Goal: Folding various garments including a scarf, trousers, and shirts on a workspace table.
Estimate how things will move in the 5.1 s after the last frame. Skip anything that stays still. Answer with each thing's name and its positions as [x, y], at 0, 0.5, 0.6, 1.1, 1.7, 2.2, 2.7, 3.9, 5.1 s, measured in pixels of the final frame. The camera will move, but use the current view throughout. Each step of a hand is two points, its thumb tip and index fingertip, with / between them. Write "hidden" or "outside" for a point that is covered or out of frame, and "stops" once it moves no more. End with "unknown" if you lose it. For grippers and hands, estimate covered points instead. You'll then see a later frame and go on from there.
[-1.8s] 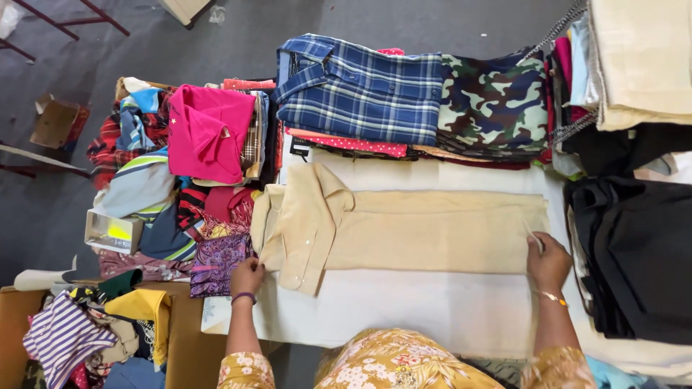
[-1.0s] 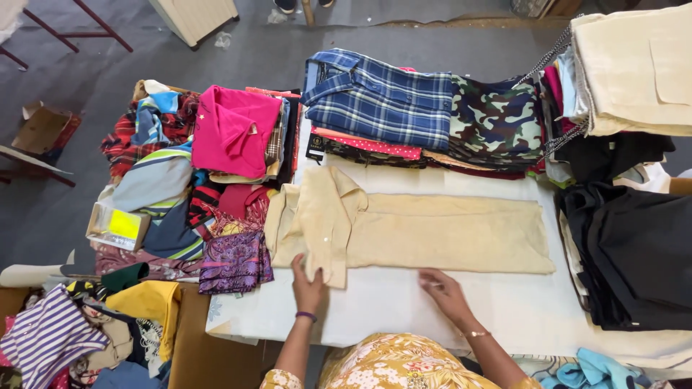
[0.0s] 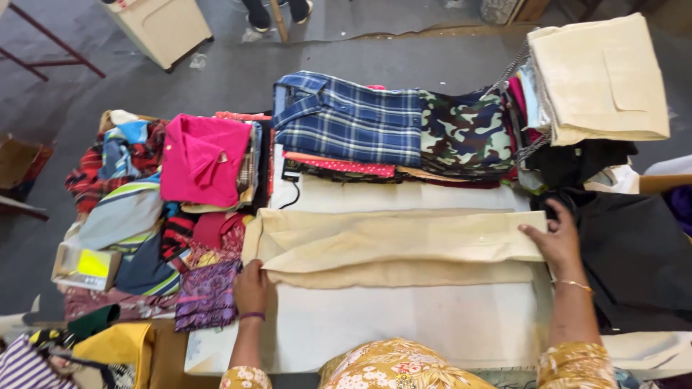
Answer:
beige collared shirt: [391, 246] [381, 244] [379, 243] [386, 244] [384, 244] [380, 245] [330, 241] [332, 250] [310, 246]
left hand: [263, 270]/[261, 266] [259, 277]/[257, 263] [259, 279]/[256, 263] [366, 250]/[365, 229] [347, 247]/[342, 224] [347, 248]/[342, 225] [325, 235]/[342, 231] [331, 246]/[331, 223] [343, 274]/[337, 253]
right hand: [522, 225]/[550, 199] [503, 236]/[524, 215] [503, 232]/[522, 212] [394, 252]/[396, 228] [480, 241]/[520, 235] [489, 239]/[507, 227] [368, 257]/[373, 211] [392, 219]/[394, 210] [335, 246]/[337, 216]

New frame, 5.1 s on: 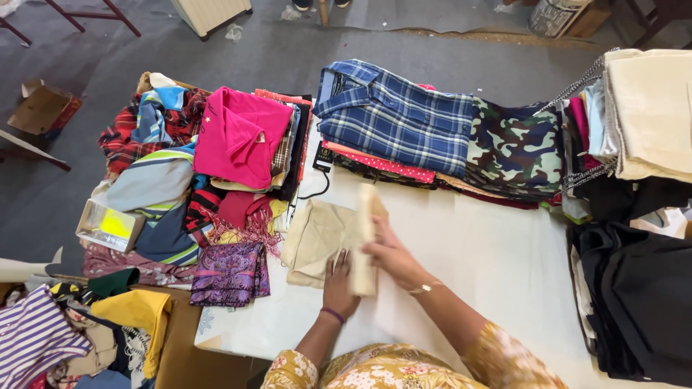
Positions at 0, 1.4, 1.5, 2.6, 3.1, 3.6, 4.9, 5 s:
beige collared shirt: [335, 243] [330, 246] [331, 246] [339, 244] [397, 287] [392, 276] [510, 140] [509, 140]
left hand: [362, 275]/[359, 254] [335, 294]/[330, 265] [341, 298]/[335, 264] [349, 284]/[359, 256] [355, 248]/[369, 251] [368, 290]/[365, 274] [469, 157]/[475, 132] [470, 158]/[475, 136]
right hand: [365, 249]/[369, 218] [354, 263]/[369, 219] [359, 258]/[377, 216] [371, 280]/[388, 245] [429, 270]/[421, 255] [417, 289]/[420, 272] [544, 156]/[541, 136] [544, 154]/[541, 136]

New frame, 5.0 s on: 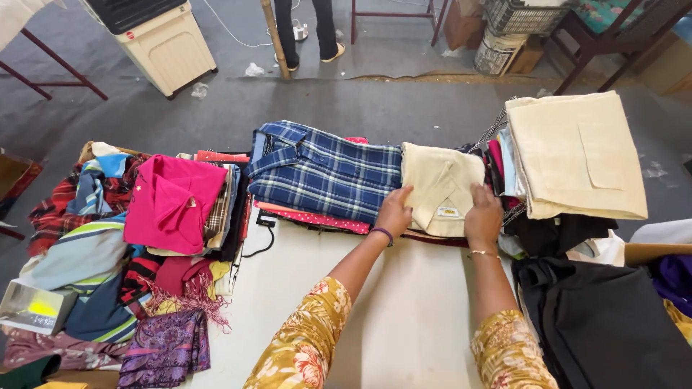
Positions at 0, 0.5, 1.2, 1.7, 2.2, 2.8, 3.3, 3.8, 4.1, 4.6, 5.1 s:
yellow drawstring trousers: [38, 381] [38, 381] [38, 381] [38, 381] [38, 381] [66, 386] outside outside [184, 343] [328, 346] [341, 321]
left hand: [409, 208]/[411, 186] [323, 348]/[323, 317] outside/[271, 381] outside/[277, 388] outside outside [28, 383]/[23, 370] outside [184, 346]/[194, 337] outside [239, 308]/[250, 292]
right hand: [478, 201]/[473, 184] [414, 338]/[420, 310] [420, 388]/[427, 362] outside/[431, 387] outside/[426, 388] outside/[428, 386] [400, 382]/[418, 370] [347, 362]/[376, 340] [348, 368]/[371, 338] [328, 338]/[339, 311] [458, 333]/[458, 330]

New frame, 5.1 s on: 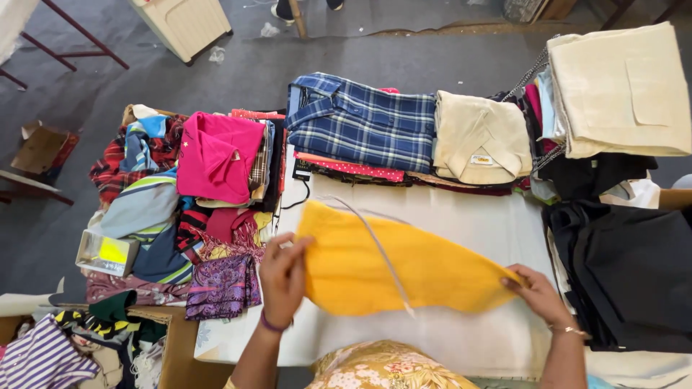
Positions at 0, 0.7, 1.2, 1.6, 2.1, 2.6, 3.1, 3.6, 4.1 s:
yellow drawstring trousers: [395, 265] [382, 269] [352, 270] [353, 271] [358, 274] [355, 274] [357, 277] [297, 291] [221, 290]
left hand: [299, 256]/[309, 241] [321, 276]/[310, 258] [342, 270]/[350, 269] [327, 274]/[327, 267] [323, 268]/[339, 270] [341, 274]/[342, 261] [343, 285]/[332, 270] [295, 298]/[292, 274] [205, 286]/[200, 276]
right hand: [497, 280]/[496, 277] [480, 266]/[489, 262] [409, 274]/[413, 245] [410, 272]/[417, 264] [390, 270]/[392, 255] [376, 284]/[384, 263] [378, 293]/[383, 276] [379, 304]/[377, 293] [382, 299]/[381, 293]

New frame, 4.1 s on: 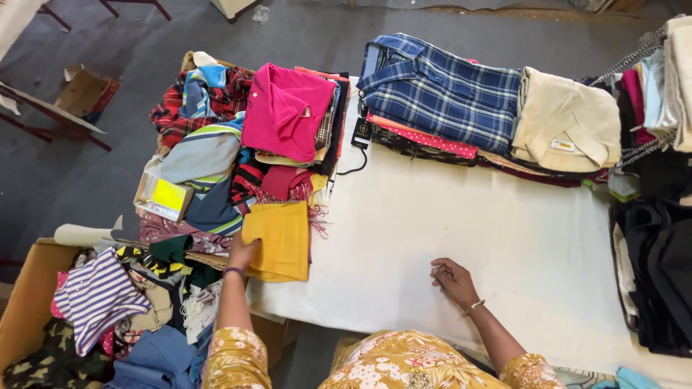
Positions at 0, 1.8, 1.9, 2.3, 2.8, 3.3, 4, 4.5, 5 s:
yellow drawstring trousers: [277, 240] [300, 236] stops
purple and white striped top: [95, 297] hidden [78, 260] [226, 221] [445, 246] [496, 279] [518, 290] [510, 244] [495, 220]
right hand: [433, 270]/[431, 266] [426, 284]/[429, 276] [425, 283]/[428, 274] [431, 279]/[433, 272] [463, 287]/[460, 256] [487, 259]/[483, 253] [570, 272]/[566, 255] [579, 228]/[579, 221] [571, 275]/[570, 260]

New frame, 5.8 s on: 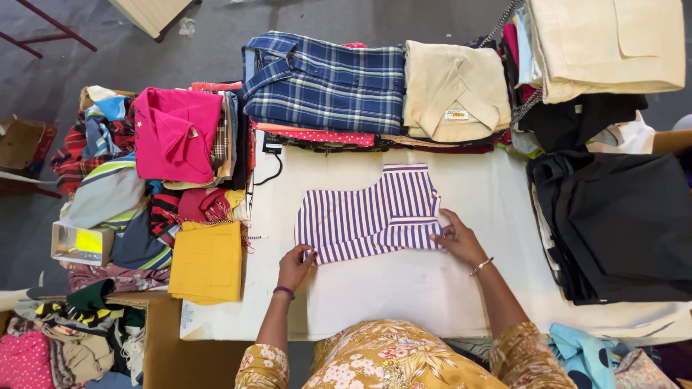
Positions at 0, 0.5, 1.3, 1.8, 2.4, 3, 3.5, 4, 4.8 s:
purple and white striped top: [371, 218] [372, 220] [377, 220] [378, 223] [370, 230] [372, 233] [372, 232] [406, 228] [408, 229]
left hand: [315, 254]/[313, 252] [314, 253]/[314, 252] [308, 215]/[302, 203] [305, 208]/[307, 202] [342, 224]/[335, 201] [318, 231]/[306, 230] [317, 223]/[316, 216] [428, 235]/[421, 208] [400, 282]/[407, 255]
right hand: [432, 236]/[439, 213] [434, 238]/[440, 211] [427, 192]/[430, 175] [435, 189]/[433, 183] [388, 224]/[396, 197] [397, 227]/[407, 203] [415, 223]/[418, 206] [452, 211]/[432, 210] [425, 200]/[427, 195]

